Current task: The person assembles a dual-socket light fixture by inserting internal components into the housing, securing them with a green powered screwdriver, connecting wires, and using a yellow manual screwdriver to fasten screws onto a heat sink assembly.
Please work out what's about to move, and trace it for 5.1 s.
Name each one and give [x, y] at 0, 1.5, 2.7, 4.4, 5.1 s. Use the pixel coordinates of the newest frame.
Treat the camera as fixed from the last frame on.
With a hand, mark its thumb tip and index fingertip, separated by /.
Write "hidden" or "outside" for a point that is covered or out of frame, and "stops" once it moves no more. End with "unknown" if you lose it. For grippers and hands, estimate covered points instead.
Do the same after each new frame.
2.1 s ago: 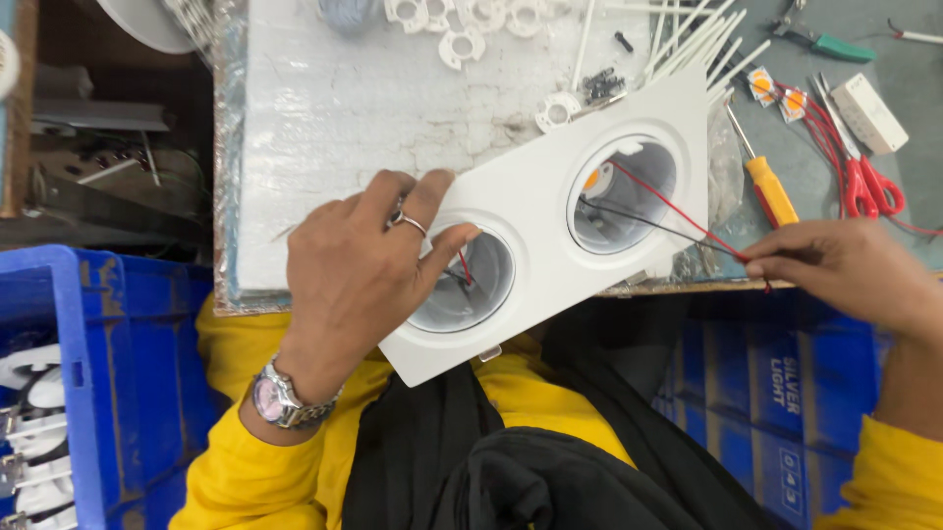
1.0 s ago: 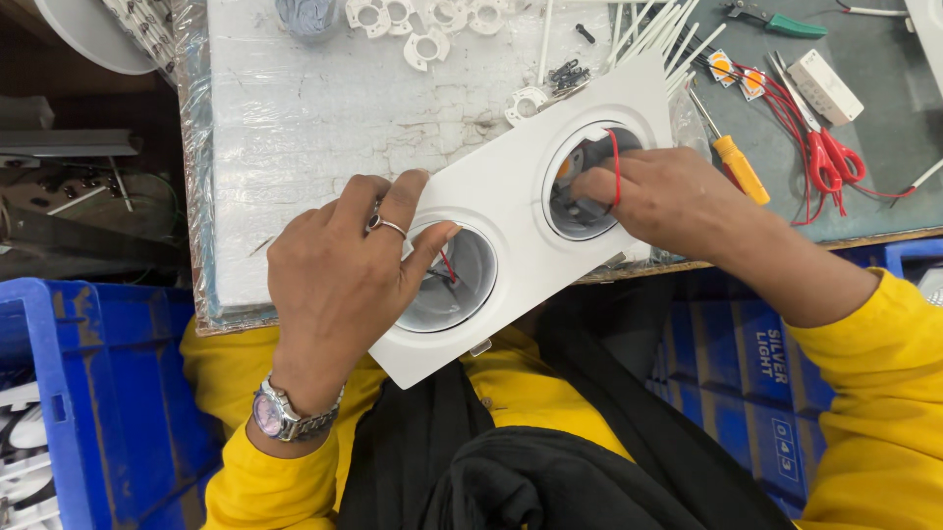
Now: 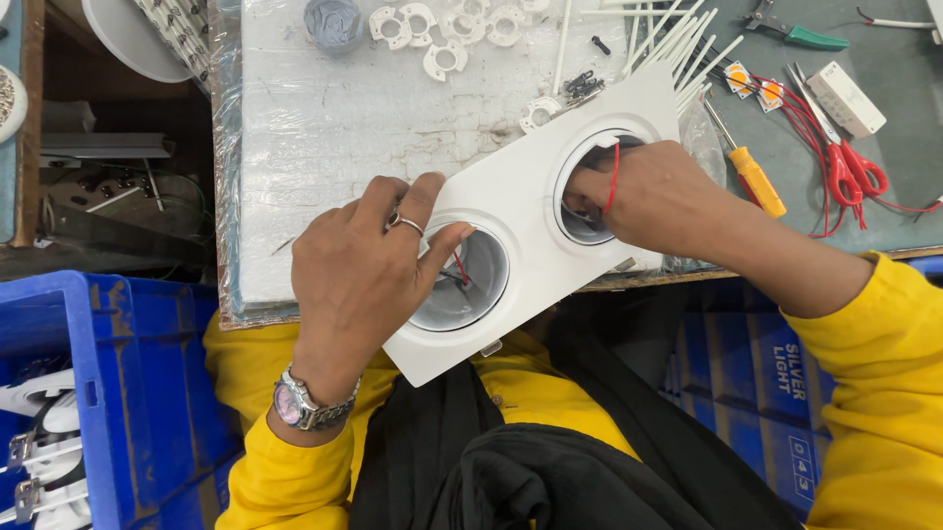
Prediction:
white dual-socket light fixture: [530, 228] [532, 228] [526, 227] [358, 196] [411, 209]
red and black wire pair: [613, 177] [620, 181] [613, 175] hidden [468, 132]
left hand: [466, 229]/[430, 176] [470, 224]/[429, 175] [463, 222]/[423, 173] [313, 171]/[321, 170] [310, 262]/[261, 259]
right hand: [605, 200]/[583, 197] [608, 209]/[587, 208] [609, 207]/[586, 211] [668, 313]/[668, 298] [563, 290]/[528, 271]

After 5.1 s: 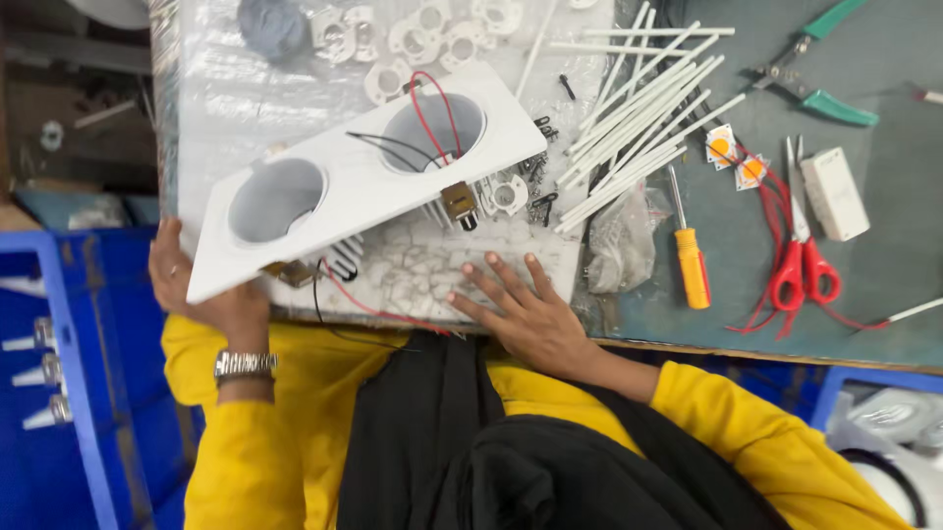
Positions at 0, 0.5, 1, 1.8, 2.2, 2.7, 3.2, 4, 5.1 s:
left hand: [234, 233]/[182, 223] [195, 242]/[168, 236] [417, 377]/[401, 342] outside outside outside [429, 460]/[428, 417] [375, 376]/[354, 322] [376, 379]/[369, 328]
right hand: [493, 316]/[453, 291] [471, 311]/[428, 286] unknown

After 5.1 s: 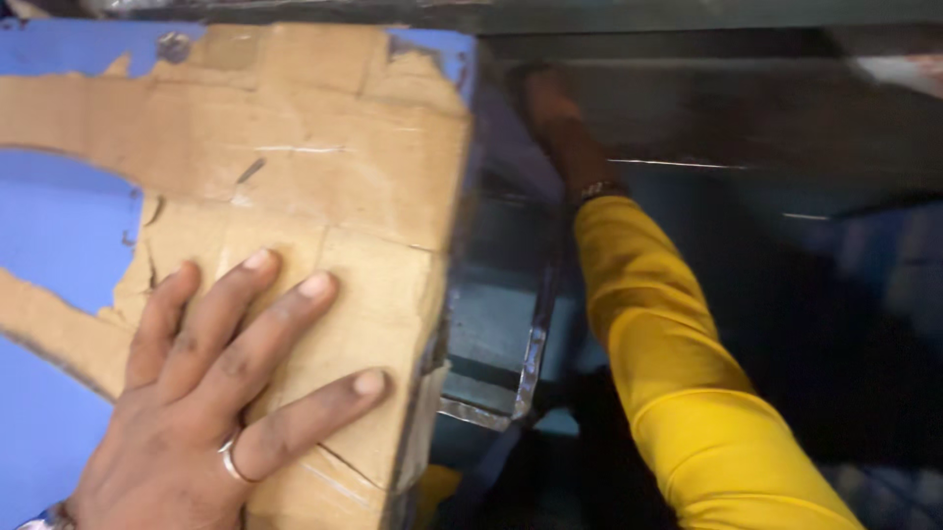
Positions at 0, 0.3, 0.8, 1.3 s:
left hand: [348, 509]/[371, 379] [345, 508]/[368, 329] [427, 477]/[438, 336] [638, 501]/[678, 451]
right hand: [517, 87]/[516, 77] [552, 47]/[556, 53] [740, 206]/[726, 197] outside

